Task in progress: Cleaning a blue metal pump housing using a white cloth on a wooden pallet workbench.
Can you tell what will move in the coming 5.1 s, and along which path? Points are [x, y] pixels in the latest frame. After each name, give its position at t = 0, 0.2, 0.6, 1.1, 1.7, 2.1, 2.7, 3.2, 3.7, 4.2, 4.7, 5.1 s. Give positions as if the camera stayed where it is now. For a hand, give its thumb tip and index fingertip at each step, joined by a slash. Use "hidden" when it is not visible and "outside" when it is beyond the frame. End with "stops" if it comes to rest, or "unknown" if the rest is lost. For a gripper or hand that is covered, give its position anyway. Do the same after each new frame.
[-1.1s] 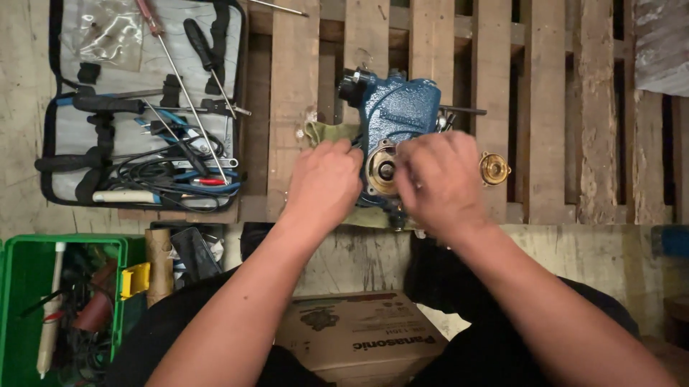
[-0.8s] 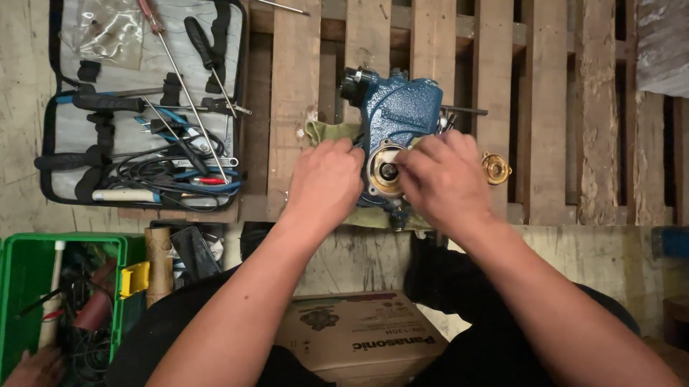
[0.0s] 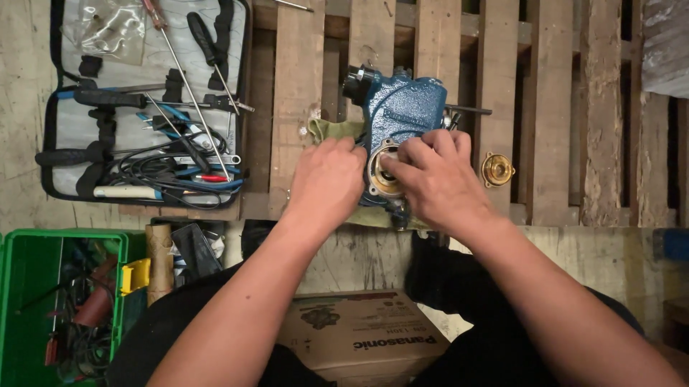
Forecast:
small white cloth: [388, 157] hidden hidden hidden [422, 162] [424, 159] hidden hidden [427, 151] [430, 146] [428, 153] [427, 153]
right hand: [397, 170]/[385, 165] [400, 169]/[393, 165] [396, 174]/[388, 162] [398, 167]/[395, 162] [384, 171]/[379, 162] [383, 176]/[380, 159] [390, 177]/[385, 167] [390, 167]/[390, 164] [387, 174]/[383, 164] [397, 177]/[387, 159] [398, 193]/[382, 170] [397, 189]/[385, 163]

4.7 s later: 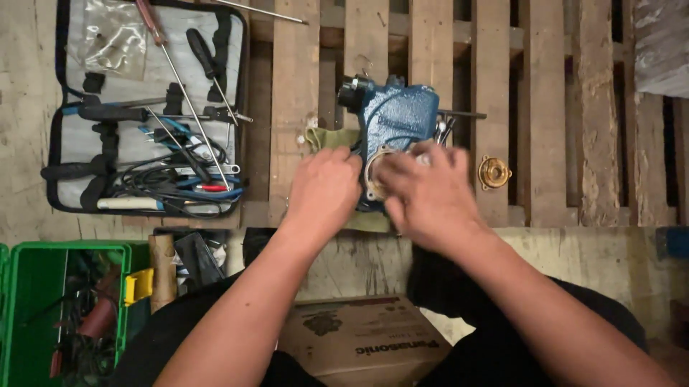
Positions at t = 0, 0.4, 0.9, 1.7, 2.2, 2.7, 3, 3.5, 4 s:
small white cloth: [422, 159] [422, 159] [428, 158] [427, 155] [461, 192] [462, 192] [465, 196] [447, 179] [430, 163]
right hand: [394, 198]/[378, 177] [393, 195]/[380, 170] [397, 192]/[382, 163] [395, 192]/[379, 168] [388, 207]/[368, 179] [388, 204]/[373, 172] [390, 206]/[374, 173] [392, 196]/[379, 181] [412, 152]/[410, 153]

